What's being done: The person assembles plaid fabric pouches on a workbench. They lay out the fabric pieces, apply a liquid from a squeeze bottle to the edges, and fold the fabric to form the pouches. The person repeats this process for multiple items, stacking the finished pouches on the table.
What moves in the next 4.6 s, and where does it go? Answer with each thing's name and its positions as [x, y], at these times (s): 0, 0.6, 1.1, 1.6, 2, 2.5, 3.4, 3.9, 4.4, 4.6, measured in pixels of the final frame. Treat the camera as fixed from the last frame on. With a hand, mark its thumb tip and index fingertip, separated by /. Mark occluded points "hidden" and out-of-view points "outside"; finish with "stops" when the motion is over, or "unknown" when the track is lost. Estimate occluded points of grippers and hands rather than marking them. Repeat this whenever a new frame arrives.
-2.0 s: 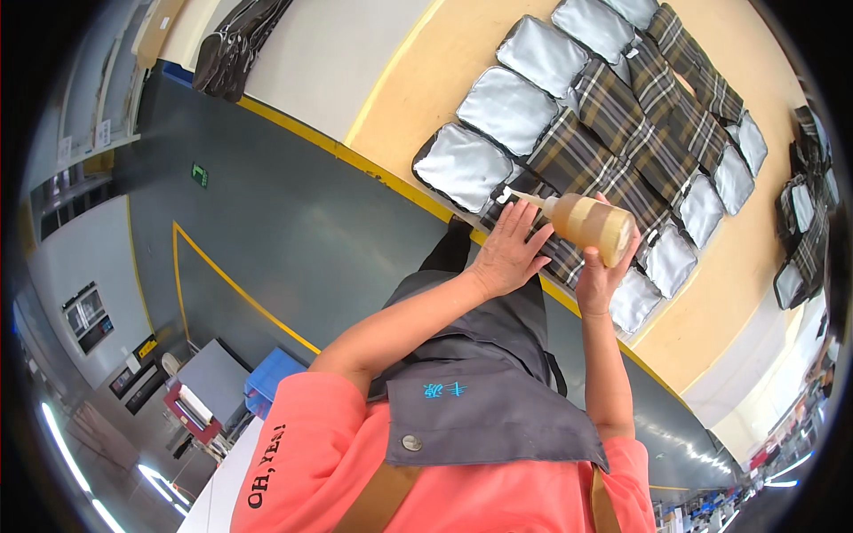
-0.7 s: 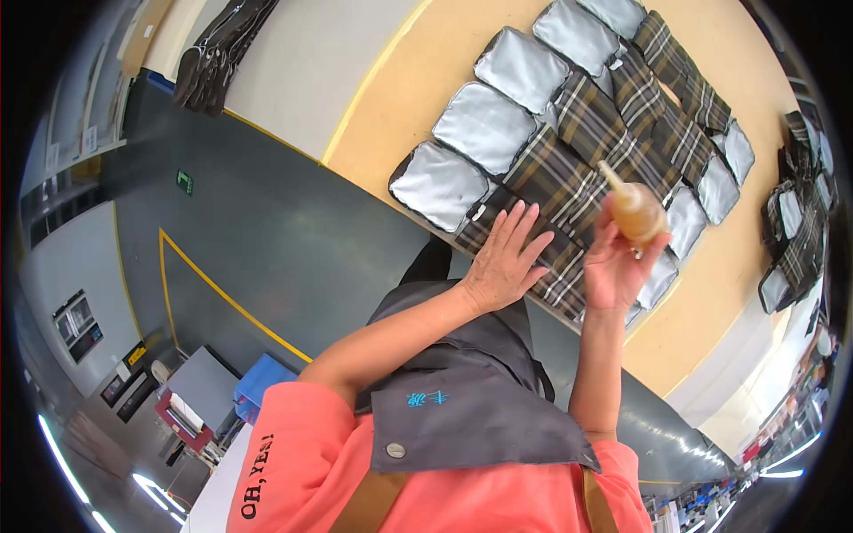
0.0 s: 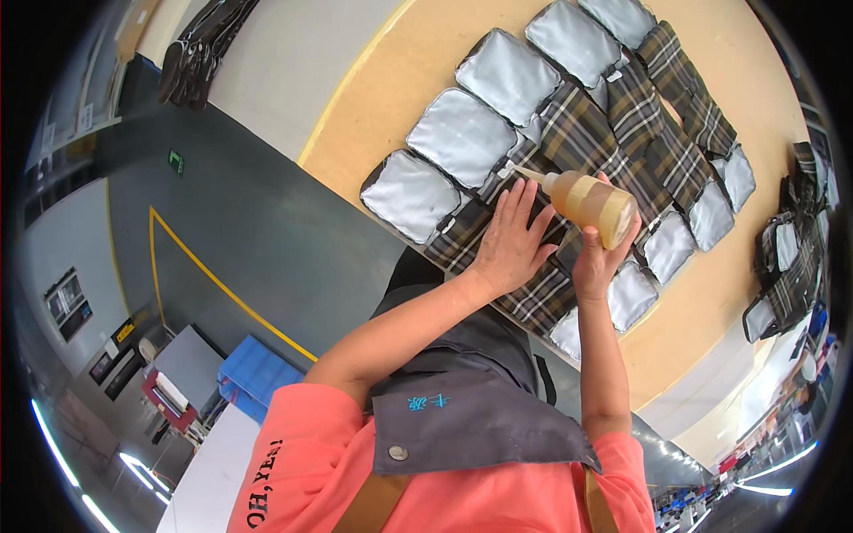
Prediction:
squeeze bottle of amber liquid: [590, 205] [583, 217] [712, 183] [654, 131] [636, 131] [635, 129] [704, 104] [703, 107] [754, 115] [772, 124]
left hand: [551, 246]/[550, 204] [548, 251]/[547, 207] [581, 200]/[576, 153] [600, 198]/[594, 152] [595, 200]/[589, 163] [596, 199]/[592, 158] [640, 180]/[641, 135] [636, 185]/[637, 140] [659, 168]/[667, 124] [676, 93]/[669, 48]
right hand: [589, 226]/[622, 193] [578, 239]/[616, 201] [727, 219]/[704, 173] [653, 165]/[665, 142] [618, 175]/[647, 140] [652, 164]/[641, 138] [692, 141]/[705, 130] [686, 146]/[705, 135] [759, 165]/[737, 125] [778, 175]/[757, 137]

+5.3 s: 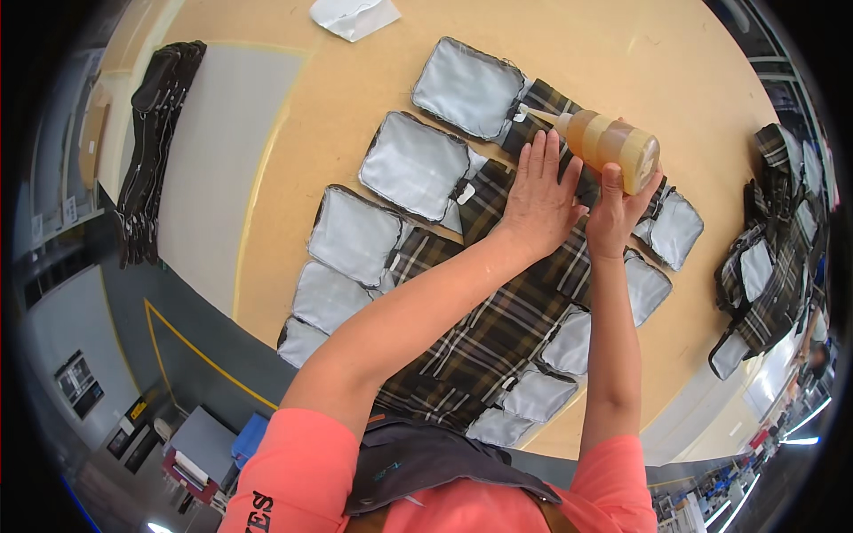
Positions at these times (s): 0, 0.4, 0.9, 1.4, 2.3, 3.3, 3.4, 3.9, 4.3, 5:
squeeze bottle of amber liquid: [610, 147] [609, 148] [608, 156] [697, 356] [632, 418] stops
plaid zippered pouch panel: [490, 304] [490, 304] [490, 304] [490, 304] [490, 304] [490, 304] [490, 304] [490, 304] [485, 283] [476, 294]
left hand: [582, 207]/[573, 157] [581, 210]/[571, 163] [577, 211]/[571, 164] [569, 193]/[574, 148] [444, 123]/[439, 102] [510, 234]/[527, 210] [509, 229]/[524, 207] [374, 198]/[372, 175] [466, 287]/[479, 273] [393, 161]/[376, 134]
right hand: [613, 161]/[640, 142] [610, 163]/[640, 142] [617, 167]/[636, 148] [715, 367]/[708, 343] [577, 191]/[591, 181] [532, 256]/[548, 248] [539, 252]/[547, 247] [624, 340]/[629, 335] [493, 297]/[505, 297] [636, 326]/[637, 318]

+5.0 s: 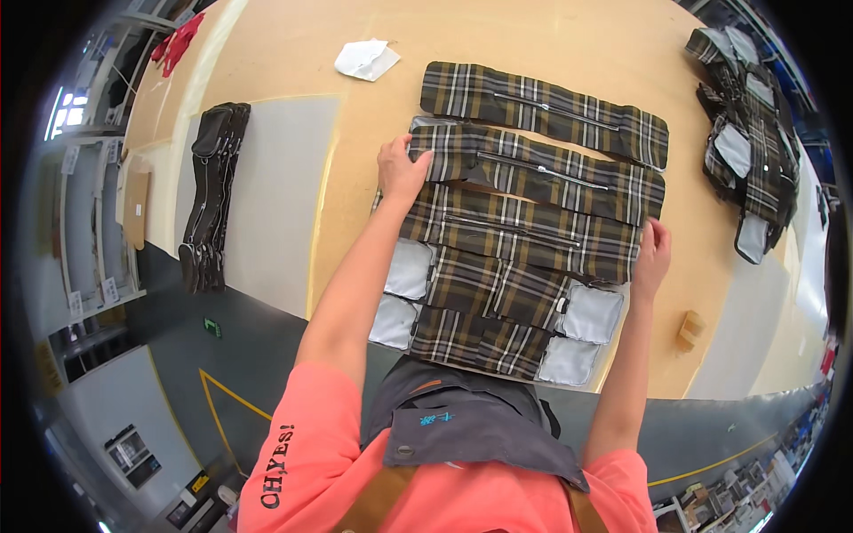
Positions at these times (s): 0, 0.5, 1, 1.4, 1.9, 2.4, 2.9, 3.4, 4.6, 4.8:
left hand: [425, 156]/[408, 140] [423, 149]/[406, 137] [452, 213]/[442, 195] [486, 303]/[493, 282] [362, 251]/[372, 248] [397, 272]/[385, 259] [469, 339]/[476, 325] [374, 300]/[375, 292] [465, 217]/[441, 173] [483, 180]/[463, 138]
right hand: [651, 229]/[650, 224] [606, 198]/[622, 177] [585, 259]/[596, 242] [508, 304]/[513, 293] [634, 325]/[618, 314] [596, 327]/[608, 324] [498, 346]/[503, 342] [597, 354]/[595, 352] unknown

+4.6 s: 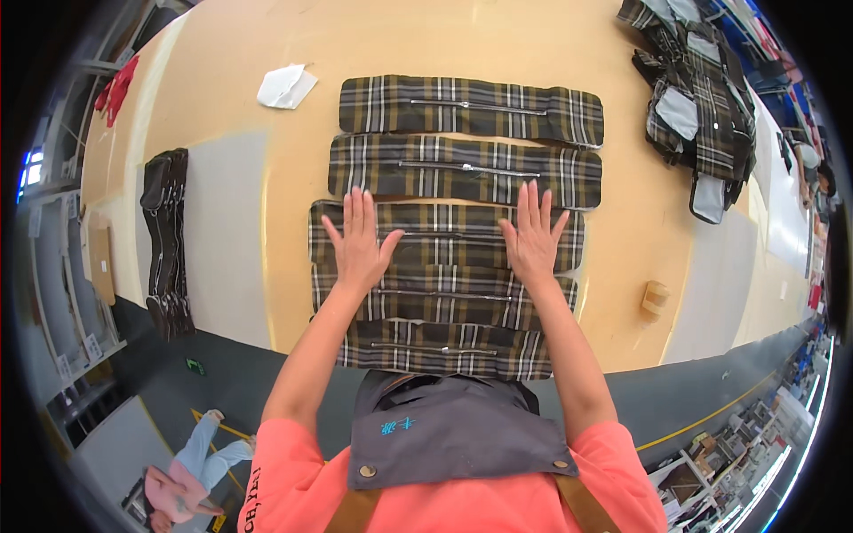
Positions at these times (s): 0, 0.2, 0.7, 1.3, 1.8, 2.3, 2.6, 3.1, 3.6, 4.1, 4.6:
plaid zippered pouch panel: [471, 108] [471, 108] [471, 108] [466, 105] [460, 168] [447, 234] [449, 217] [443, 275] [440, 287] [435, 319] [430, 346]
left hand: [397, 229]/[366, 192] [410, 189]/[382, 151] [417, 120]/[390, 86] [327, 91]/[322, 96] [345, 158]/[338, 160] [335, 232]/[313, 223] [320, 213]/[314, 212] [324, 274]/[315, 263] [294, 291]/[292, 276] [314, 329]/[288, 311] [526, 411]/[541, 389]

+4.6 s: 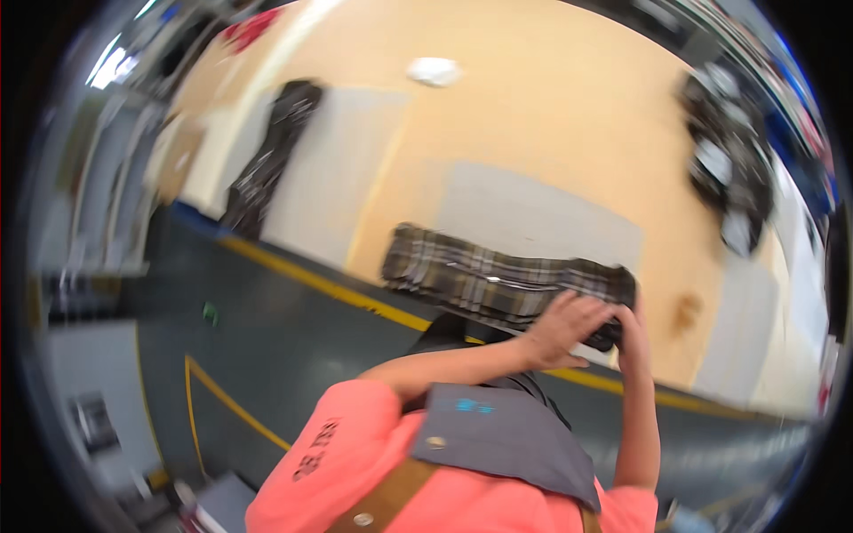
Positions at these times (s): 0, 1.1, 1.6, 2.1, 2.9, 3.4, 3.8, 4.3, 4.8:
plaid zippered pouch panel: hidden hidden hidden [548, 215] [248, 160] [285, 167] [267, 144] stops
plaid zippered pouch panel: [504, 282] hidden [643, 217] hidden hidden hidden hidden hidden hidden
left hand: [581, 356]/[605, 309] [496, 330]/[399, 273] [508, 317]/[441, 288] [419, 333]/[405, 300] [213, 239]/[217, 240] [240, 236]/[241, 239] [210, 238]/[202, 242] [400, 188]/[390, 171] [554, 188]/[548, 166]

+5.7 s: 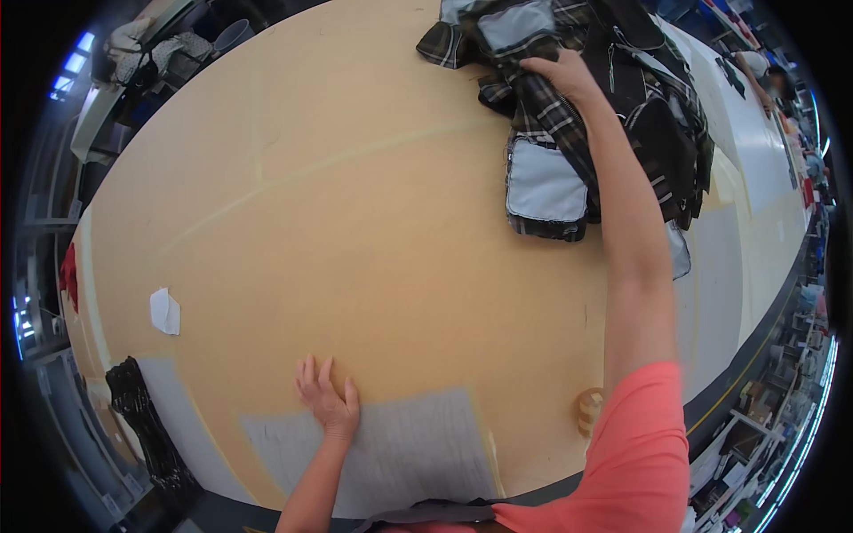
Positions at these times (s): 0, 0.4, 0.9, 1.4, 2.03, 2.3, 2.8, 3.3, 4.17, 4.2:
bunch of plaid and black pouch panels: [544, 113] [374, 229] [341, 266] stops
plaid zippered pouch panel: [460, 40] [460, 40] [478, 50] [411, 43] [321, 261] [319, 258] [240, 390] [348, 458] [357, 470] [358, 469]
left hand: [347, 381]/[327, 360] [346, 379]/[327, 358] [353, 380]/[333, 359] [354, 376]/[334, 357] [356, 372]/[335, 351] [353, 368]/[332, 347] [267, 349]/[314, 321] [252, 444]/[260, 434] [278, 469]/[269, 461] [279, 469]/[272, 462]
right hand: [528, 64]/[532, 66] [316, 208]/[327, 190] [505, 97]/[515, 72] [469, 69]/[477, 41] [487, 210]/[490, 176] [396, 219]/[372, 205] [253, 417]/[226, 412] outside [471, 459]/[479, 454] [474, 460]/[481, 455]

